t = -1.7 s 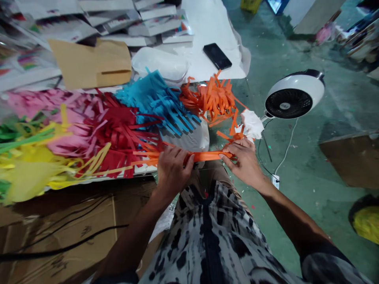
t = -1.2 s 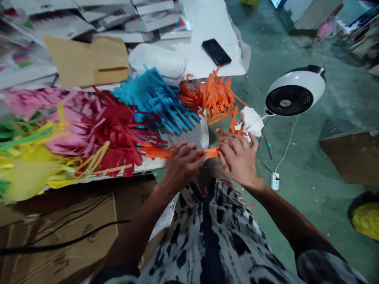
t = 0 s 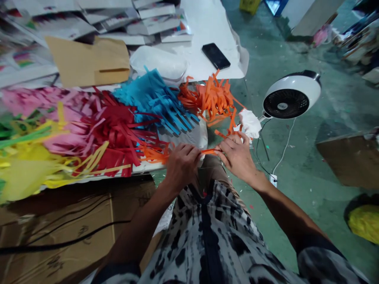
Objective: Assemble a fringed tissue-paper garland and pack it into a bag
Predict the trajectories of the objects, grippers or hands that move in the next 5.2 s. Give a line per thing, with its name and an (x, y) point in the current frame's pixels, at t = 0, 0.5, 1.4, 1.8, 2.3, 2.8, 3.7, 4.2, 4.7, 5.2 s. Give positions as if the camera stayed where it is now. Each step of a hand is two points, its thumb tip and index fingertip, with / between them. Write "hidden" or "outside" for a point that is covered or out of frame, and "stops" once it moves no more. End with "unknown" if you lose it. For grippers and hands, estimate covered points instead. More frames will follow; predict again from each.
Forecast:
orange tissue-paper tassel: (208, 151) (205, 151) (211, 150) (206, 149) (208, 147) (207, 150) (206, 161) (204, 160) (209, 159) (203, 170)
left hand: (202, 154)/(201, 156) (196, 151)/(193, 151) (203, 153)/(204, 153) (200, 150)/(196, 150) (202, 151)/(206, 147) (202, 162)/(204, 154) (201, 164)/(200, 163) (199, 161)/(197, 161) (197, 175)/(207, 165) (202, 179)/(203, 176)
right hand: (216, 151)/(216, 152) (216, 149)/(218, 149) (219, 153)/(216, 150) (214, 147)/(214, 148) (214, 148)/(211, 146) (217, 157)/(209, 152) (214, 161)/(214, 161) (214, 158)/(216, 160) (220, 162)/(211, 157) (209, 172)/(205, 170)

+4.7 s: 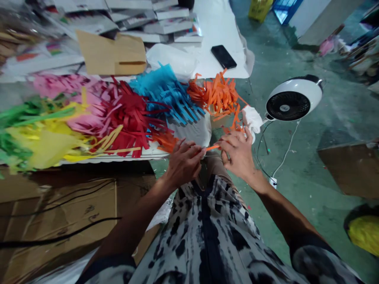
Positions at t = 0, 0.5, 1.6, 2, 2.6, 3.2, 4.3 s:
orange tissue-paper tassel: (211, 148) (205, 156) (209, 183) (212, 183) (190, 174) (173, 149) (171, 152)
left hand: (200, 161)/(209, 152) (204, 163)/(205, 161) (217, 160)/(210, 155) (220, 161)/(212, 159) (207, 151)/(200, 147) (179, 128)/(178, 127) (175, 126)/(176, 128)
right hand: (222, 151)/(213, 146) (211, 158)/(207, 157) (219, 152)/(214, 155) (223, 149)/(215, 152) (202, 141)/(201, 143) (176, 72)/(181, 81) (184, 75)/(185, 80)

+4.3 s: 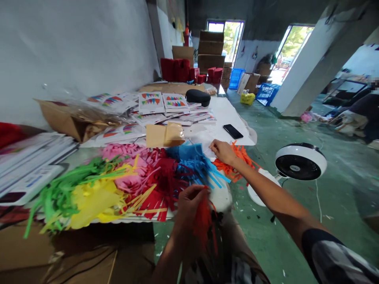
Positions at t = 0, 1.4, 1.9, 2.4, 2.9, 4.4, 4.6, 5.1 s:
orange tissue-paper tassel: (203, 217) (238, 224) (239, 239) (246, 237) (250, 238) (250, 256) (250, 246) (249, 243)
left hand: (208, 189)/(206, 190) (251, 221)/(251, 223) (256, 226)/(246, 211) (257, 220)/(259, 214) (261, 224)/(265, 222) (275, 234)/(264, 227) (275, 237)/(262, 217) (271, 228)/(261, 217)
right hand: (211, 147)/(211, 149) (260, 220)/(256, 220) (264, 218)/(266, 221) (277, 219)/(275, 220) (280, 222)/(279, 224) (277, 231)/(274, 231) (278, 224)/(278, 228) (276, 220)/(274, 223)

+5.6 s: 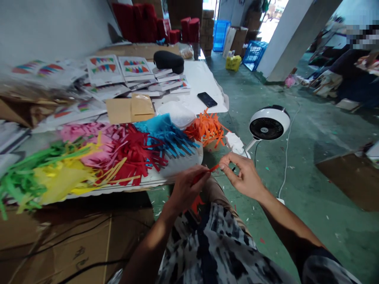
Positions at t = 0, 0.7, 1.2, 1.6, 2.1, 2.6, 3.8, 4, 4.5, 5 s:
orange tissue-paper tassel: (199, 185) (193, 171) (196, 148) (197, 145) (195, 147) (197, 146) (195, 131) (204, 115) (202, 128) hidden
orange fringed tissue sheet: hidden hidden (209, 127) (211, 125) (210, 124) (208, 125) (276, 102) (293, 96) (259, 107) (246, 136)
left hand: (211, 174)/(212, 178) (204, 149)/(201, 160) (199, 122)/(197, 127) (197, 123)/(196, 126) (196, 123)/(194, 124) (197, 125)/(197, 124) (198, 110)/(198, 111) (211, 78)/(215, 83) (205, 135)/(211, 130) (242, 121)/(234, 123)
right hand: (222, 165)/(222, 169) (213, 142)/(214, 146) (209, 122)/(209, 120) (209, 117)/(211, 120) (213, 115)/(212, 116) (211, 115)/(209, 117) unknown

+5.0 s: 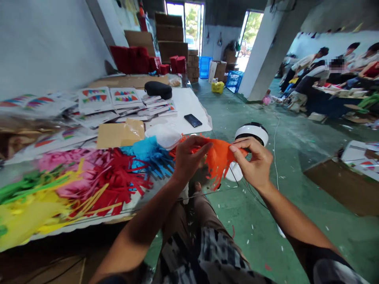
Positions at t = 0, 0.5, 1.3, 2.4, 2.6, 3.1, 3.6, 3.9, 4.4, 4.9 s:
orange fringed tissue sheet: (218, 156) (209, 198) (178, 187) (181, 184) (182, 185) (184, 184) (187, 180) (185, 183) (188, 182) (185, 180)
left hand: (213, 143)/(209, 145) (211, 178)/(206, 179) (158, 191)/(151, 180) (172, 190)/(174, 192) (171, 187)/(168, 194) (172, 186)/(169, 187) (177, 193)/(188, 187) (168, 198)/(178, 194) (180, 193)/(184, 191) (184, 191)/(185, 189)
right hand: (233, 148)/(233, 151) (220, 169)/(217, 173) (190, 172)/(194, 171) (193, 180)/(194, 182) (192, 178)/(195, 179) (191, 177)/(196, 177) (198, 184)/(191, 181) (201, 190)/(193, 190) (201, 187)/(195, 187) (191, 185)/(189, 186)

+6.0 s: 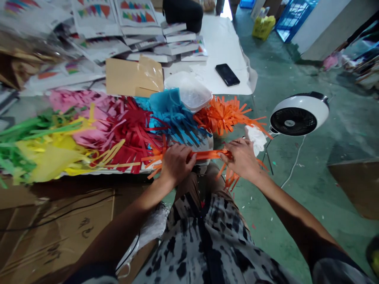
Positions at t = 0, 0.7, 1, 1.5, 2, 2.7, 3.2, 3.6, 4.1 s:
orange fringed tissue sheet: (208, 155) (217, 154) (210, 156) (213, 155) (209, 155) (208, 155) (203, 155) (214, 154) (210, 153)
left hand: (195, 154)/(190, 159) (194, 162)/(207, 160) (193, 163)/(204, 161) (208, 160)/(207, 161) (198, 156)/(194, 159) (200, 154)/(200, 153) unknown
right hand: (221, 152)/(225, 156) (242, 161)/(231, 158) (222, 160)/(217, 158) (220, 157)/(218, 156) (222, 154)/(222, 156) (219, 153)/(219, 153) (226, 160)/(218, 158) (221, 156)/(219, 156) (221, 151)/(221, 153)

